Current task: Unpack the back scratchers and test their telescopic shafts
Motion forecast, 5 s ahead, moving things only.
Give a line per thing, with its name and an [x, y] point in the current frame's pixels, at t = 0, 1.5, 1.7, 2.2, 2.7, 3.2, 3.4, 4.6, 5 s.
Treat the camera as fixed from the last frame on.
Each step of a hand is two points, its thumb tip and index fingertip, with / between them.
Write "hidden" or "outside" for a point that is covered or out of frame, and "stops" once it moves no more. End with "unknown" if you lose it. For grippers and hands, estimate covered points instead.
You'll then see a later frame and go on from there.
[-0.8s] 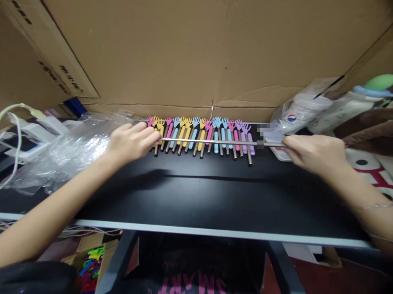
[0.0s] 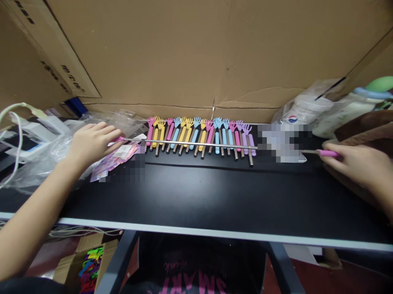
pink telescopic back scratcher: [220, 146] [219, 163] [218, 164] [221, 152] [217, 150] [217, 159] [219, 165] [218, 150] [218, 165]
left hand: [123, 140]/[120, 141] [200, 162]/[189, 163] [199, 165]/[187, 164] [137, 149]/[128, 150] [125, 144]/[120, 147] [180, 155]/[170, 157] [196, 163]/[185, 164] [154, 146]/[149, 148] [194, 163]/[184, 164]
right hand: [314, 162]/[323, 156] [232, 163]/[237, 166] [234, 164]/[241, 166] [309, 161]/[310, 160] [301, 158]/[304, 160] [247, 161]/[252, 163] [234, 165]/[239, 167] [283, 157]/[286, 158] [231, 164]/[238, 166]

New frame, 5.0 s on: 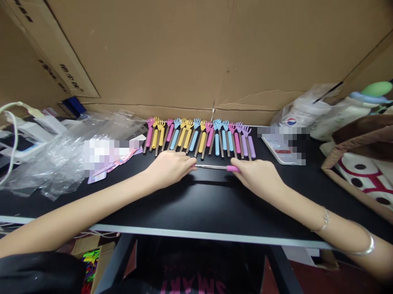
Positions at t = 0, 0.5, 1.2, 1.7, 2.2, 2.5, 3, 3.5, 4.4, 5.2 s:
pink telescopic back scratcher: [217, 167] [215, 156] [221, 158] [217, 168] [217, 164] [218, 165] [220, 159] [219, 150] [219, 158] [217, 149]
left hand: [194, 165]/[184, 166] [160, 152]/[150, 153] [156, 154]/[149, 154] [199, 168]/[190, 168] [193, 164]/[194, 161] [191, 166]/[192, 165] [152, 160]/[158, 163] [138, 134]/[143, 143] [167, 154]/[170, 151] [163, 138]/[160, 140]
right hand: [231, 167]/[238, 168] [262, 159]/[272, 162] [285, 163]/[288, 163] [228, 170]/[234, 171] [230, 169]/[224, 161] [236, 170]/[228, 166] [277, 161]/[264, 165] [298, 160]/[287, 158] [267, 162]/[259, 158] [276, 149]/[280, 144]

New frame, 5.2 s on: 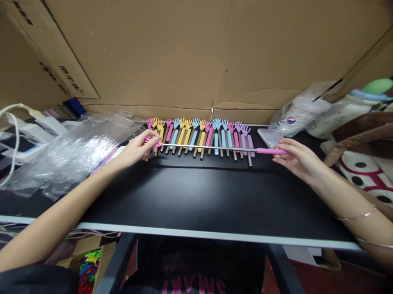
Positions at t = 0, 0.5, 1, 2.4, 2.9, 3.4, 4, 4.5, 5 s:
pink telescopic back scratcher: [216, 148] [215, 155] [216, 150] [202, 147] [209, 148] [210, 156] [215, 169] [253, 151] [278, 144]
left hand: [162, 138]/[160, 140] [175, 157]/[172, 150] [169, 149]/[174, 148] [170, 141]/[172, 145] [183, 146]/[183, 149] [181, 152]/[182, 153] [186, 168]/[184, 167] [183, 165]/[186, 166] [182, 165]/[186, 166]
right hand: [276, 147]/[279, 143] [265, 155]/[261, 146] [269, 146]/[269, 149] [259, 155]/[251, 146] [251, 149]/[247, 151] [243, 164]/[241, 159] [236, 172]/[234, 171] [281, 158]/[275, 158] [292, 156]/[301, 158]

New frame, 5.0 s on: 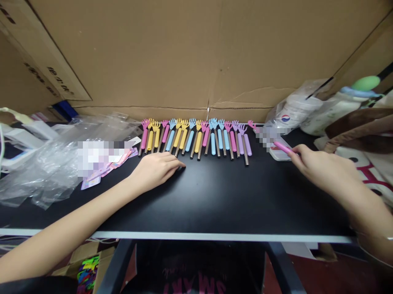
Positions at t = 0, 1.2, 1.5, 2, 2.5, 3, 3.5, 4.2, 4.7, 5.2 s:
pink telescopic back scratcher: [274, 142] [255, 146] stops
purple telescopic back scratcher: [244, 145] [244, 145] [244, 145] [245, 142] [250, 134] [204, 154] [187, 172] [181, 155] [186, 156] [189, 158]
purple handle grip: [248, 145] [248, 145] [248, 144] [250, 148] [253, 139] [227, 155] [214, 159] [233, 154] [230, 159] [229, 163]
left hand: [179, 167]/[183, 167] [178, 168]/[183, 167] [178, 168]/[183, 168] [178, 169]/[184, 168] [178, 168]/[183, 168] [193, 154]/[201, 150] [199, 173]/[196, 169] [190, 157]/[185, 156] stops
right hand: [288, 153]/[296, 155] [258, 146]/[259, 147] [246, 142]/[247, 139] [244, 146]/[246, 138] [251, 140]/[248, 137] [234, 159]/[225, 157] [217, 166]/[218, 165] [232, 157]/[230, 153] [230, 160]/[227, 157] [229, 163]/[224, 157]

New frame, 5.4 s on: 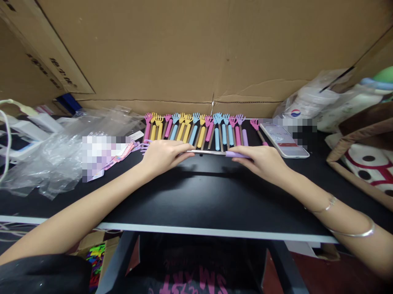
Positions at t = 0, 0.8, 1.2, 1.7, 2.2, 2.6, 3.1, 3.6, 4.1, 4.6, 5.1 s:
purple handle grip: [238, 154] [238, 156] [237, 157] [238, 156] [237, 156] [237, 155] [237, 156] [236, 159] [235, 162] [240, 154] [238, 155]
left hand: [193, 153]/[190, 150] [194, 155]/[192, 153] [194, 155]/[192, 152] [195, 156]/[193, 154] [195, 156]/[195, 156] [196, 158]/[195, 159] [195, 155]/[195, 151] [194, 156]/[193, 151] [195, 157]/[192, 152] [191, 152]/[185, 150] [190, 156]/[181, 159]
right hand: [233, 158]/[227, 152] [233, 158]/[227, 153] [233, 159]/[228, 154] [232, 159]/[228, 154] [232, 157]/[230, 152] [231, 158]/[230, 151] [231, 158]/[228, 152] [229, 164]/[225, 160] [228, 165]/[225, 167] [234, 155]/[239, 159] [234, 156]/[244, 158]

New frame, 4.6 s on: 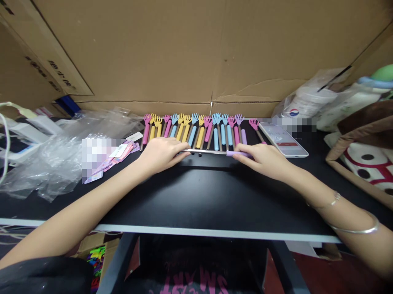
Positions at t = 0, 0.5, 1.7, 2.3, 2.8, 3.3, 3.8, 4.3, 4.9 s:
purple telescopic back scratcher: [196, 150] [198, 155] [198, 157] [200, 161] stops
left hand: [189, 152]/[184, 150] [189, 157]/[180, 159] [192, 158]/[181, 157] [194, 163]/[186, 169] [194, 160]/[183, 159] [194, 161]/[183, 160] [196, 165]/[188, 171] [195, 162]/[183, 160] [195, 163]/[187, 163]
right hand: [233, 155]/[238, 159] [233, 156]/[243, 158] [229, 159]/[237, 166] [228, 160]/[237, 156] [228, 159]/[232, 161] [228, 162]/[234, 161] [231, 161]/[238, 158] [227, 162]/[230, 161] [227, 162]/[233, 161]

